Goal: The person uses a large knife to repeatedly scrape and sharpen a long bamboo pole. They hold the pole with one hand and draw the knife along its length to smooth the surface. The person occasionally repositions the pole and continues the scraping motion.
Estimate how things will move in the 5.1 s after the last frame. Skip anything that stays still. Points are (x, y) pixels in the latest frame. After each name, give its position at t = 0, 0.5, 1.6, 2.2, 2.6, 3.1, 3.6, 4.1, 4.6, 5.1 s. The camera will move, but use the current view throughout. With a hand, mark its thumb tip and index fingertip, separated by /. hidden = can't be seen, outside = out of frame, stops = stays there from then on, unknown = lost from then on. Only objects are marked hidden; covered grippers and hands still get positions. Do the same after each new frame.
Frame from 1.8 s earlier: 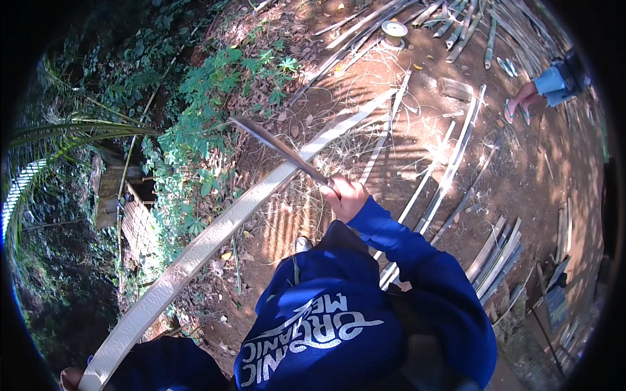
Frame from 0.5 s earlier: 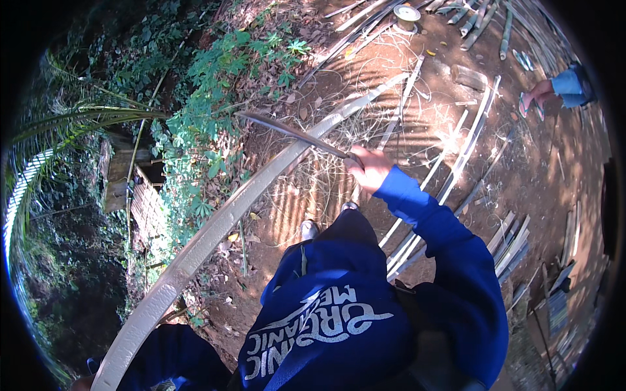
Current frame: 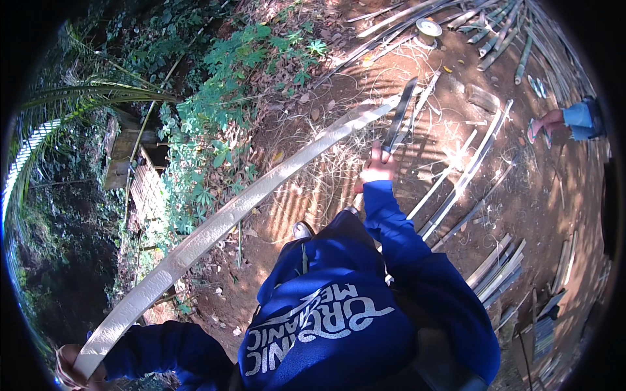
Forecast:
large knife (machete): (395, 127) (346, 144) (290, 134) (255, 149) (246, 143) (249, 151) (291, 80) (318, 67) (438, 5) (268, 149)
long pale bamboo strip: (246, 200) (243, 221) (293, 142) (265, 122) (258, 115) (267, 121) (275, 115) (311, 122) (325, 155) (284, 134)
right hand: (374, 142)/(375, 155) (317, 155)/(324, 161) (317, 174)/(322, 164) (305, 157)/(302, 148) (293, 153)/(286, 134) (296, 162)/(296, 149) (351, 93)/(356, 82) (374, 84)/(378, 74) (479, 58)/(485, 51) (318, 171)/(319, 160)

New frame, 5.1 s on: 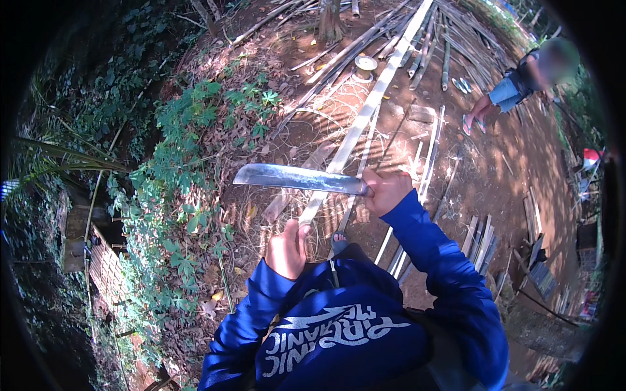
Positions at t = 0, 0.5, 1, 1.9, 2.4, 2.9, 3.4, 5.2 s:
large knife (machete): (315, 181) (302, 169) (353, 102) (352, 84) (328, 128) (354, 70) (338, 103) (340, 118)
long pale bamboo strip: (339, 161) (325, 153) (324, 158) (313, 148) (313, 158) (313, 169) (321, 171) (325, 177)
left hand: (306, 225)/(303, 227) (302, 208)/(298, 215) (292, 256)/(291, 259) (279, 284)/(275, 294) (280, 301)/(281, 309) (273, 318)/(268, 323) (274, 322)/(266, 320) (301, 255)/(298, 259)
right hand: (368, 190)/(369, 179) (357, 188)/(355, 177) (396, 126)/(394, 120) (389, 114)/(389, 105) (374, 136)/(371, 128) (400, 84)/(399, 74) (394, 130)/(392, 119) (380, 151)/(380, 142)

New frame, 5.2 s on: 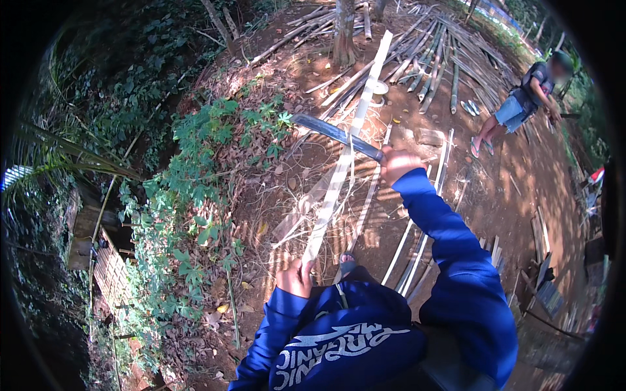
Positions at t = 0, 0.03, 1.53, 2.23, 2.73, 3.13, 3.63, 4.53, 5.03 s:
large knife (machete): (347, 140) (343, 147) (415, 82) (378, 113) (335, 151) (373, 91) (343, 187) (336, 178) (383, 75)
long pale bamboo strip: (333, 194) (329, 196) (354, 184) (335, 182) (335, 174) (352, 174) (356, 162) (334, 157) (352, 163)
left hand: (308, 266)/(305, 271) (307, 266)/(304, 271) (295, 312)/(295, 319) (305, 255)/(308, 267) (315, 224)/(316, 238) (311, 254)/(310, 271) (307, 265)/(307, 281) (299, 274)/(302, 289) (293, 292)/(296, 306)
right hand: (384, 170)/(384, 162) (381, 178)/(382, 170) (441, 119)/(444, 114) (414, 143)/(423, 147) (368, 179)/(386, 166) (398, 132)/(415, 133) (383, 186)/(406, 176) (382, 180)/(400, 164) (408, 121)/(424, 112)

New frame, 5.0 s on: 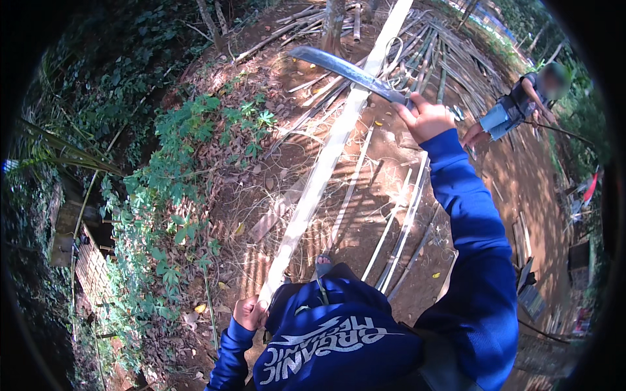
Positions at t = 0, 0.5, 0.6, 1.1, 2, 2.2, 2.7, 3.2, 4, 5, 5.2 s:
large knife (machete): (360, 77) (406, 51) (389, 60) (339, 121) (333, 143) (315, 178) (358, 149) (319, 191) (408, 90) (319, 178) (356, 106)
long pale bamboo strip: (325, 166) (333, 177) (329, 181) (339, 191) (326, 194) (321, 203) (330, 195) (329, 176) (333, 184) (322, 170) (330, 180)
left hand: (263, 296)/(266, 310) (256, 318)/(258, 327) (254, 321)/(257, 328) (255, 318)/(259, 316) (278, 267)/(277, 281) (279, 262)/(277, 278) (283, 260)/(282, 275) (275, 266)/(274, 281) (271, 274)/(270, 284) (272, 268)/(270, 277) (273, 270)/(270, 277)
right hand: (384, 126)/(401, 117) (425, 88)/(438, 89) (416, 99)/(428, 101) (374, 162)/(367, 177) (365, 176)/(384, 175) (354, 192)/(372, 186) (378, 175)/(394, 173) (352, 210)/(369, 202) (421, 126)/(429, 129) (362, 177)/(382, 167) (377, 145)/(395, 145)

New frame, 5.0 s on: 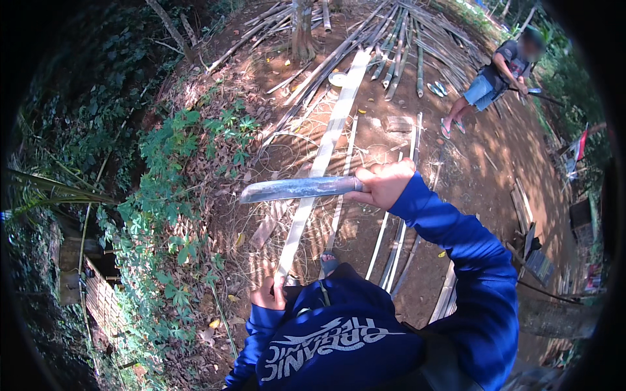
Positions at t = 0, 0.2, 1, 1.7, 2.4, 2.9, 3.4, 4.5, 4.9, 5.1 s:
large knife (machete): (315, 187) (345, 106) (319, 148) (283, 169) (361, 69) (397, 55) (325, 106) (282, 163) (324, 179) (326, 168)
long pale bamboo strip: (318, 174) (327, 184) (309, 174) (305, 189) (324, 174) (132, 244) outside (159, 304) (207, 306) (240, 277)
left hand: (280, 280)/(279, 289) (282, 282)/(280, 289) (277, 281)/(277, 287) (277, 287)/(279, 297) (284, 294)/(285, 307) (144, 291)/(161, 299) unknown
right hand: (359, 180)/(379, 167) (372, 145)/(390, 142) (367, 154)/(381, 142) (329, 181)/(348, 166) (405, 88)/(419, 77) (416, 86)/(419, 95) (342, 131)/(349, 143) (271, 185)/(274, 197) (295, 186)/(298, 195) (292, 185)/(295, 191)

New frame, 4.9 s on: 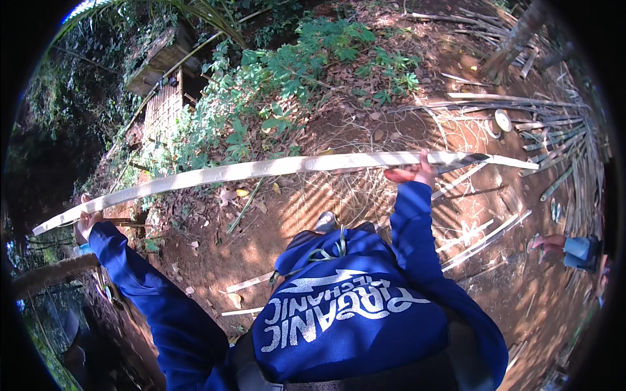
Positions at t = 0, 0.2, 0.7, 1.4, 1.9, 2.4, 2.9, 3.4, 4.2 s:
large knife (machete): (445, 167) (457, 161) (444, 153) (441, 137) (423, 157) (473, 141) (484, 143) (455, 169) (417, 144)
long pale bamboo strip: (269, 167) (325, 169) (393, 163) (408, 158) (425, 160) (432, 160) (438, 176) (427, 176) (420, 150)
left hand: (96, 233)/(98, 230) (93, 221)/(93, 231) (365, 175)/(362, 182) (328, 201)/(319, 213) (326, 215)/(316, 226) (313, 227)/(303, 235) (302, 225)/(295, 233) (357, 178)/(374, 195) (375, 184)/(369, 186)
right hand: (421, 150)/(416, 159) (423, 146)/(421, 153) (402, 168)/(398, 177) (447, 187)/(450, 185) (455, 203)/(460, 194) (492, 190)/(495, 186) (442, 184)/(448, 190) (399, 190)/(404, 198) (444, 190)/(451, 184)

